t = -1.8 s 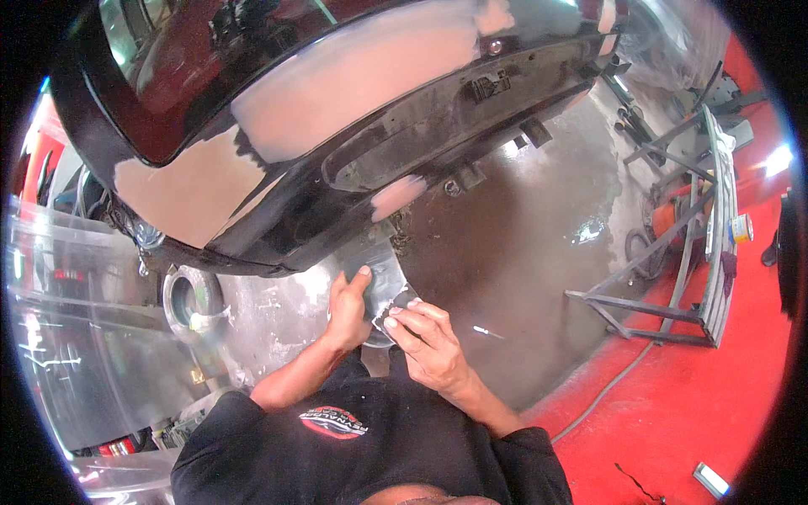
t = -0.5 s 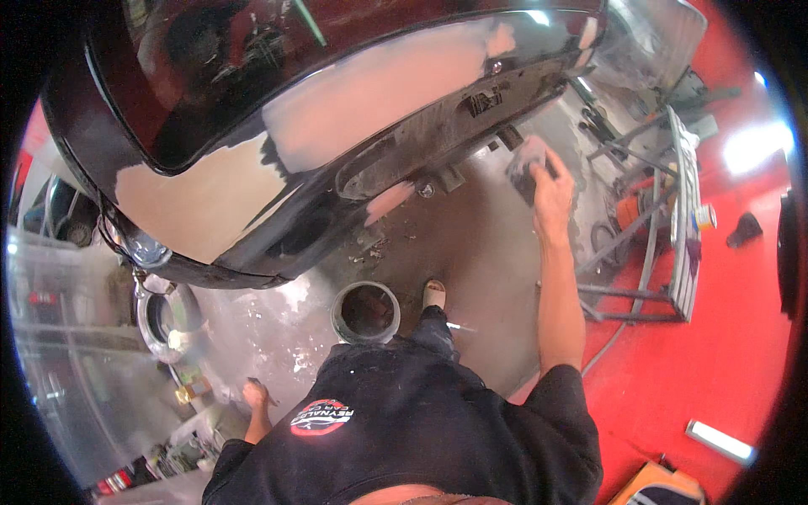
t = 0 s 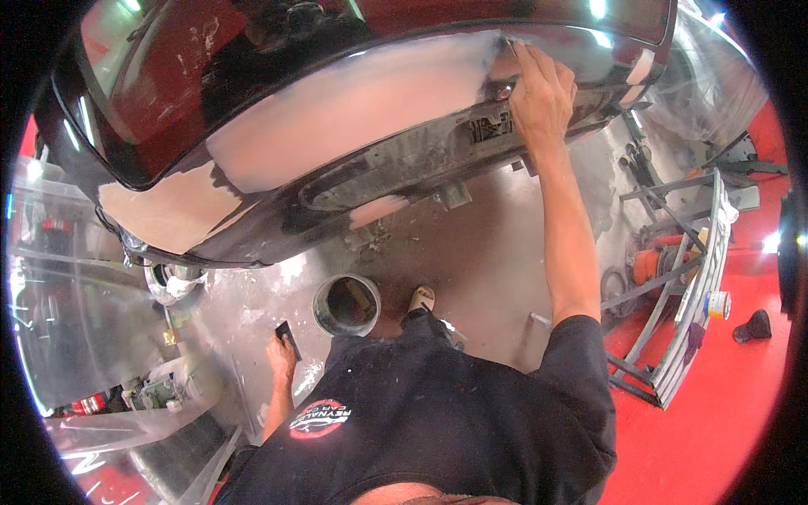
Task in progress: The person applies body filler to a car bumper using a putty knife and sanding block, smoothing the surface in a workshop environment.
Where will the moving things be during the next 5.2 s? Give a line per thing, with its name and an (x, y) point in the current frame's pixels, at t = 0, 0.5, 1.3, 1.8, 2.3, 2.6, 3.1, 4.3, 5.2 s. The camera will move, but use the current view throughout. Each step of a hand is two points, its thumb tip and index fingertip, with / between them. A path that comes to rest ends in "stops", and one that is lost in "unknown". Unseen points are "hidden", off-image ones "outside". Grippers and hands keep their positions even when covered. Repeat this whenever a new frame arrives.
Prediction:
metal putty spreader with black grip: (288, 338) (280, 353) (294, 353) (299, 350) (299, 346) (296, 352) (319, 288) (369, 234) (299, 324)
filler-smeared putty spreader with black grip: (511, 59) (515, 68) (535, 72) (525, 61) (517, 54) (514, 80) (507, 77) (501, 123) (472, 114)
left hand: (284, 335)/(278, 333) (277, 346)/(272, 346) (290, 348)/(282, 346) (296, 345)/(291, 346) (297, 341)/(290, 340) (294, 346)/(285, 344) (314, 289)/(308, 279) (357, 230)/(355, 213) (298, 322)/(288, 318)
right hand: (526, 69)/(517, 45) (518, 91)/(511, 65) (512, 87)/(505, 63) (514, 79)/(507, 54) (503, 69)/(494, 46) (508, 103)/(496, 77) (509, 99)/(491, 71) (499, 140)/(502, 113) (477, 136)/(481, 105)

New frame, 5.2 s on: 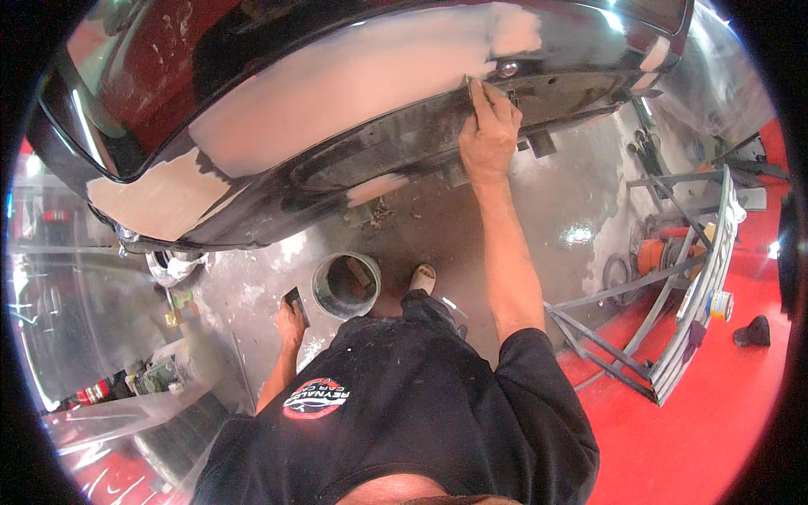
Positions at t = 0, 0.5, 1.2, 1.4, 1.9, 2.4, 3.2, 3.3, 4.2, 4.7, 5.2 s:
metal putty spreader with black grip: (297, 304) (304, 308) (301, 308) (298, 311) (307, 290) (342, 242) (361, 225) (376, 231) (405, 224) (363, 247) (408, 254)
filler-smeared putty spreader with black grip: (475, 91) (474, 80) (474, 88) (442, 107) (476, 80) (362, 265) (398, 271) (412, 266) (435, 274) (460, 278) (454, 288)
left hand: (295, 302)/(285, 299) (304, 305)/(298, 302) (303, 305)/(293, 300) (297, 309)/(289, 304) (303, 290)/(299, 282) (329, 238)/(338, 225) (346, 222)/(349, 212) (366, 232)/(374, 223) (392, 219)/(397, 213) (341, 236)/(347, 221) (401, 255)/(397, 231)
right hand: (479, 114)/(484, 82) (464, 98)/(478, 67) (462, 106)/(481, 75) (440, 125)/(452, 92) (466, 98)/(485, 66) (372, 296)/(346, 292) (403, 305)/(380, 288) (405, 304)/(384, 285) (434, 306)/(420, 289) (471, 287)/(476, 270) (460, 298)/(462, 278)

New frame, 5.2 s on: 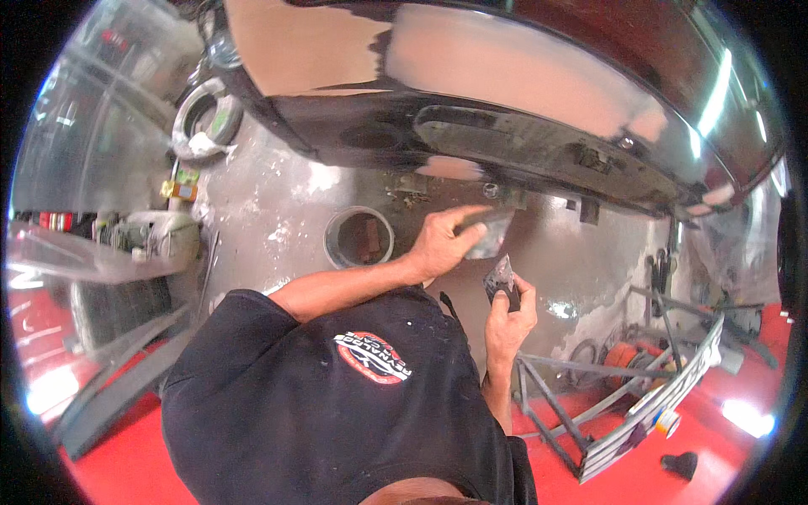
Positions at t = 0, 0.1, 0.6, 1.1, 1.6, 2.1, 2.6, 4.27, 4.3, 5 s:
metal putty spreader with black grip: (486, 232) (480, 232) (453, 217) (469, 212) (461, 215) (446, 222) (468, 225) (506, 247) (505, 248) (469, 244)
filler-smeared putty spreader with black grip: (502, 282) (494, 268) (448, 251) (484, 233) (482, 232) (471, 243) (481, 245) (513, 281) (512, 278) (462, 287)
left hand: (482, 229)/(486, 208) (473, 241)/(478, 221) (443, 199)/(462, 201) (474, 216)/(482, 199) (453, 235)/(463, 197) (436, 201)/(441, 192) (477, 227)/(477, 211) (513, 243)/(515, 236) (507, 242)/(509, 235) (371, 216)/(366, 222)
right hand: (503, 293)/(513, 277) (492, 280)/(499, 263) (444, 258)/(442, 233) (481, 228)/(479, 213) (478, 222)/(477, 205) (469, 243)/(473, 222) (479, 242)/(480, 227) (516, 254)/(520, 249) (516, 253)/(521, 247) (477, 257)/(481, 255)

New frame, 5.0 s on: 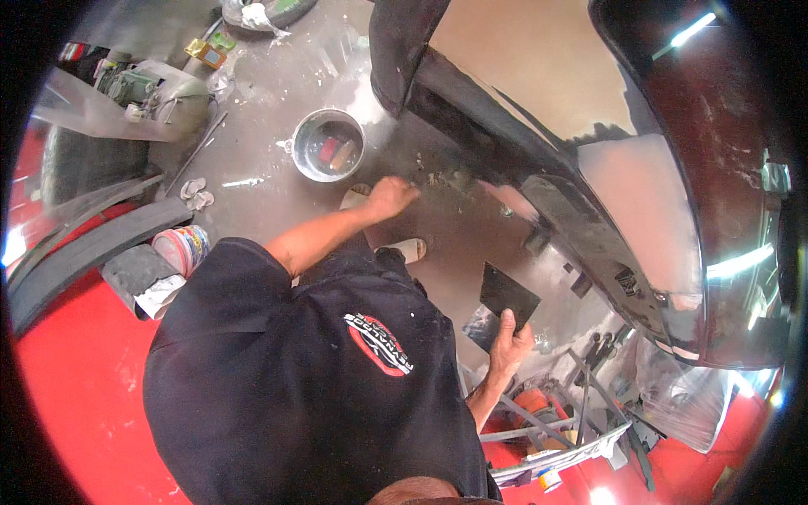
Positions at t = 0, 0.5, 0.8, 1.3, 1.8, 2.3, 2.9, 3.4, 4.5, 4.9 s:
metal putty spreader with black grip: (508, 295) (510, 294) (507, 286) (506, 311) (508, 316) (510, 306) (495, 299) (494, 291) (556, 371) (591, 370)
filler-smeared putty spreader with black grip: (484, 328) (492, 330) (496, 320) (491, 343) (491, 345) (495, 337) (478, 331) (464, 311) (562, 363) (590, 369)
left hand: (414, 197)/(404, 198) (329, 192)/(324, 197) (353, 189)/(357, 201) (381, 116)/(374, 112) (465, 195)/(462, 165) (454, 145)/(431, 126) (449, 183)/(449, 185) (435, 171)/(437, 176) (579, 354)/(559, 362) (606, 358)/(587, 368)
right hand: (511, 313)/(511, 309) (513, 311)/(514, 307) (512, 300)/(514, 298) (509, 324)/(509, 323) (510, 329)/(511, 327) (513, 321)/(513, 319) (494, 313)/(494, 313) (494, 306)/(488, 312) (547, 374)/(559, 373) (583, 371)/(596, 372)

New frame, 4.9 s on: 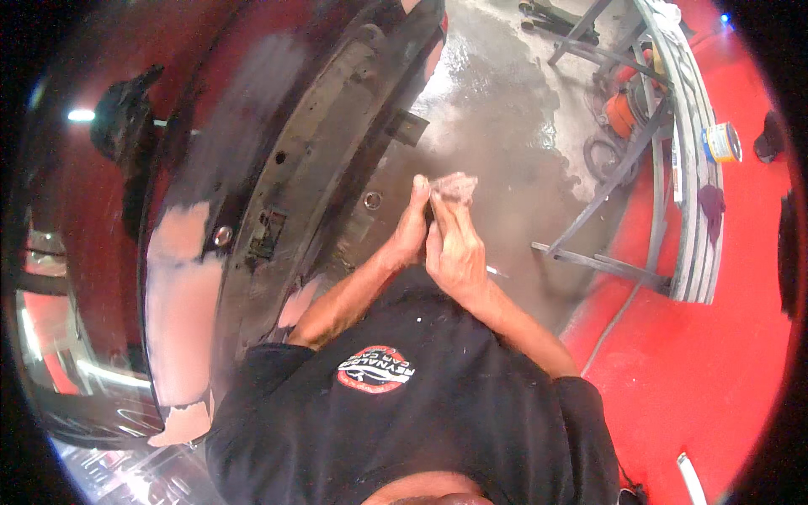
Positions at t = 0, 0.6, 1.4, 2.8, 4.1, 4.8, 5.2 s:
metal putty spreader with black grip: (436, 212) (536, 63) outside outside outside stops
filler-smeared putty spreader with black grip: (453, 189) (515, 93) outside outside outside outside outside
left hand: (414, 177)/(463, 181) (521, 97)/(525, 85) outside outside outside outside outside
right hand: (436, 231)/(439, 198) (541, 68)/(539, 70) outside outside outside outside outside

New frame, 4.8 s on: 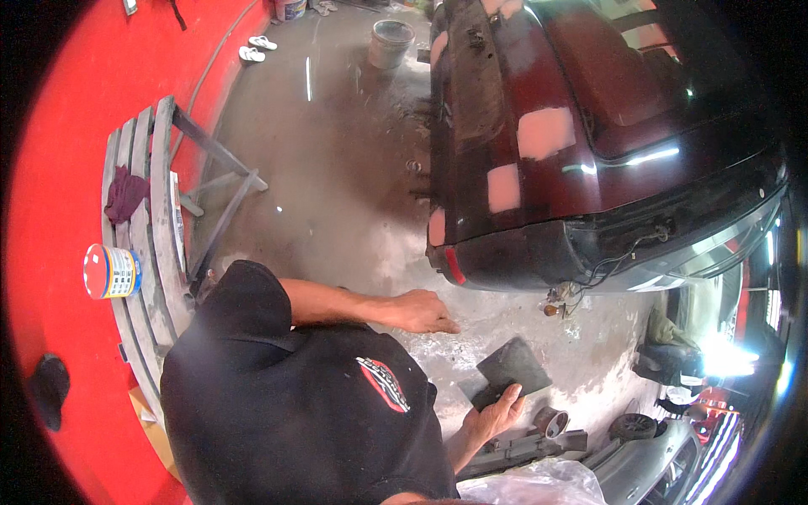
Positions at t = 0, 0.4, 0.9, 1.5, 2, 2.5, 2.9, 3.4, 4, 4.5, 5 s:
metal putty spreader with black grip: (478, 390) (487, 384) (474, 398) (493, 364) (509, 394) (522, 355) (511, 363) (503, 346) (507, 401) (528, 384) (504, 411)
filler-smeared putty spreader with black grip: (514, 367) (530, 362) (520, 373) (478, 382) (539, 373) (519, 378) (515, 378) (508, 386) (527, 388) (463, 417) (481, 415)
left hand: (446, 335)/(439, 327) (478, 362)/(473, 354) (482, 413)/(485, 397) (497, 354)/(493, 360) (512, 401)/(528, 375) (518, 356)/(530, 352) (508, 378)/(526, 356) (508, 350)/(515, 339) (500, 412)/(520, 393) (519, 391)/(520, 382) (508, 415)/(514, 412)
right hand: (522, 388)/(516, 376) (529, 381)/(527, 371) (516, 390)/(515, 375) (475, 390)/(485, 377) (552, 377)/(551, 363) (516, 379)/(532, 362) (522, 378)/(525, 367) (505, 393)/(523, 374) (534, 392)/(531, 379) (483, 411)/(493, 395) (480, 419)/(476, 418)

